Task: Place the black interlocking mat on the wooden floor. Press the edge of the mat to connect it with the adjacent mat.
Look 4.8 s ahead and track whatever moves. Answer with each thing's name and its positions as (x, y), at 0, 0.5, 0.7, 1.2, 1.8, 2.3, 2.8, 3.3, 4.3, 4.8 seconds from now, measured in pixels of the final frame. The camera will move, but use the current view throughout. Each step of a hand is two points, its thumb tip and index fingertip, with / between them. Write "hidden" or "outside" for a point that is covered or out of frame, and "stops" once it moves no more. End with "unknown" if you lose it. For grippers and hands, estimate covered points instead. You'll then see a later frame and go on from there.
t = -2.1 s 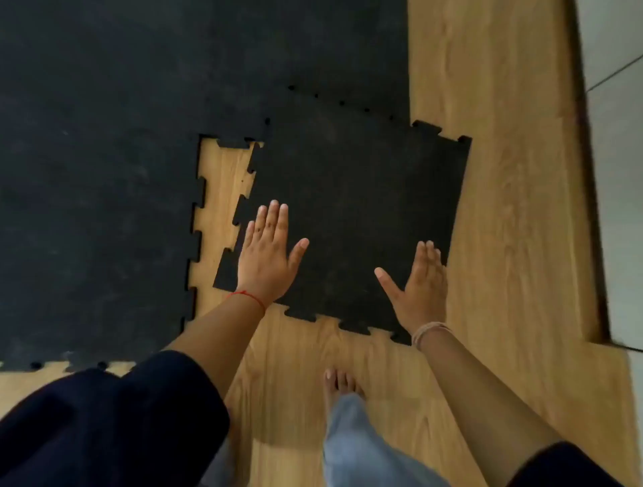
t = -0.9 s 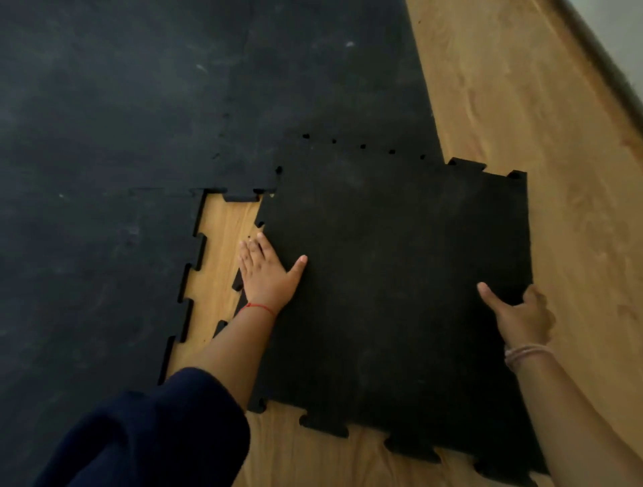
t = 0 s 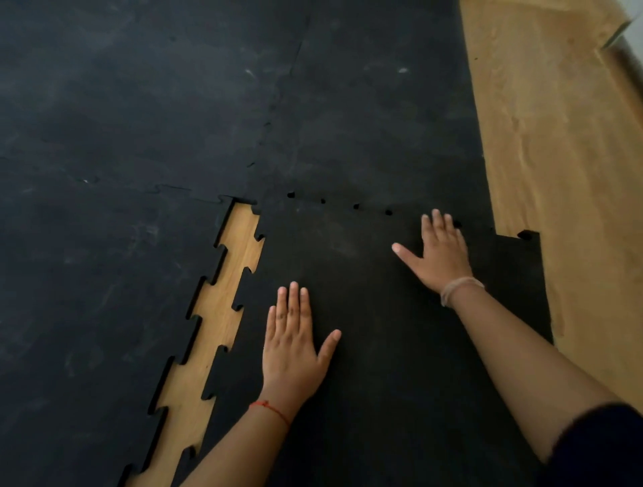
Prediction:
black interlocking mat tile: (380, 346) (360, 359) (353, 365) (355, 364) (338, 367) (328, 371) (331, 382) (318, 380) (319, 393) (312, 397)
left hand: (336, 328)/(298, 284) (309, 332)/(271, 290) (298, 336)/(265, 289) (278, 294)/(235, 261) (233, 436)/(188, 406) (182, 472)/outside (183, 465)/(135, 476) (201, 465)/(154, 442) (195, 463)/(120, 461) (190, 464)/(117, 459)
right hand: (395, 243)/(429, 211) (360, 200)/(384, 209) (325, 232)/(344, 219) (283, 233)/(318, 199) (285, 231)/(313, 198) (182, 321)/(213, 290) (190, 328)/(207, 294) (182, 320)/(194, 285) (133, 422)/(197, 358) (148, 417)/(183, 355)

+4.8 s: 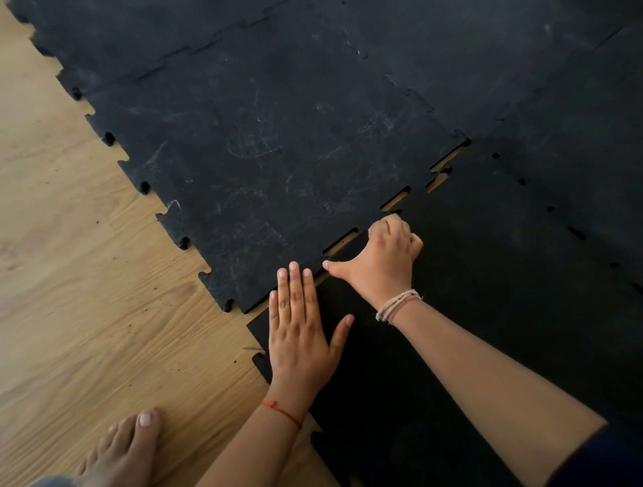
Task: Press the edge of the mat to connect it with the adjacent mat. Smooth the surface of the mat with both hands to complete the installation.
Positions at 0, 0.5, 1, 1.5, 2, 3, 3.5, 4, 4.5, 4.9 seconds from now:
black interlocking mat tile: (480, 341) (469, 315) (469, 309) (483, 308) (486, 312) (474, 322) (469, 311) (458, 315) (461, 312) (466, 299)
left hand: (349, 310)/(302, 267) (339, 290)/(301, 258) (335, 308)/(298, 275) (334, 309)/(295, 270) (334, 311)/(298, 273) (376, 264)/(362, 227) (376, 264)/(362, 231) (382, 263)/(368, 225) (451, 218)/(446, 182) (451, 215)/(445, 181)
right hand: (326, 257)/(371, 234) (324, 251)/(355, 202) (324, 266)/(352, 223) (321, 269)/(352, 223) (325, 282)/(348, 234) (387, 231)/(414, 195) (386, 231)/(406, 199) (386, 229)/(406, 194) (437, 210)/(458, 178) (438, 209)/(457, 178)

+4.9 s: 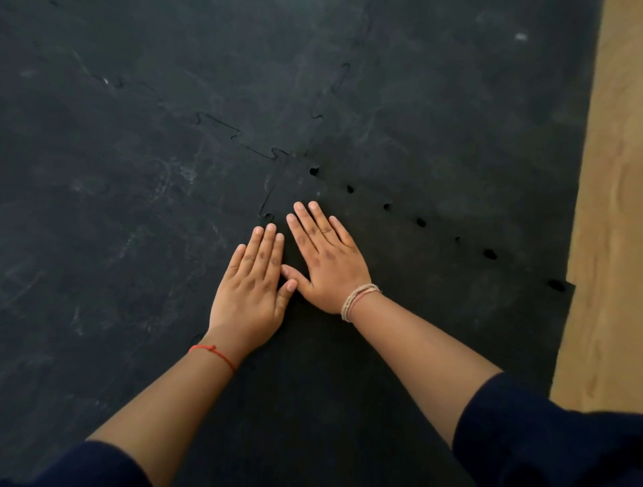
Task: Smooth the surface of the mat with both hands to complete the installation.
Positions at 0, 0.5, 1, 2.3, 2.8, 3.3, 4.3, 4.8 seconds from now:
black interlocking mat tile: (344, 363) (353, 388) (357, 346) (375, 347) (393, 361) (426, 371) (438, 373) (438, 368)
left hand: (294, 277)/(277, 229) (305, 268)/(283, 217) (305, 247)/(291, 200) (327, 203)/(307, 161) (366, 247)/(330, 182) (416, 272)/(395, 215) (491, 318)/(484, 254) (523, 322)/(524, 266)
right hand: (284, 262)/(293, 212) (299, 245)/(324, 198) (307, 234)/(327, 192) (325, 210)/(377, 192) (389, 249)/(432, 220) (417, 282)/(472, 251) (464, 312)/(519, 276) (511, 335)/(569, 321)

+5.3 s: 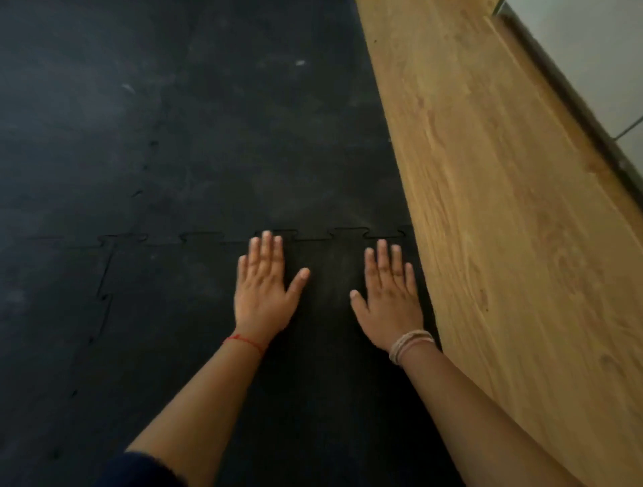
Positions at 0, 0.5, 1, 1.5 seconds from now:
black interlocking mat tile: (256, 362) (254, 363) (226, 432) (226, 432)
left hand: (303, 270)/(276, 234) (258, 278)/(241, 240) (192, 387)/(158, 348) (201, 254)/(162, 137)
right hand: (350, 287)/(371, 247) (312, 279)/(330, 239) (282, 424)/(325, 364) (269, 344)/(374, 221)

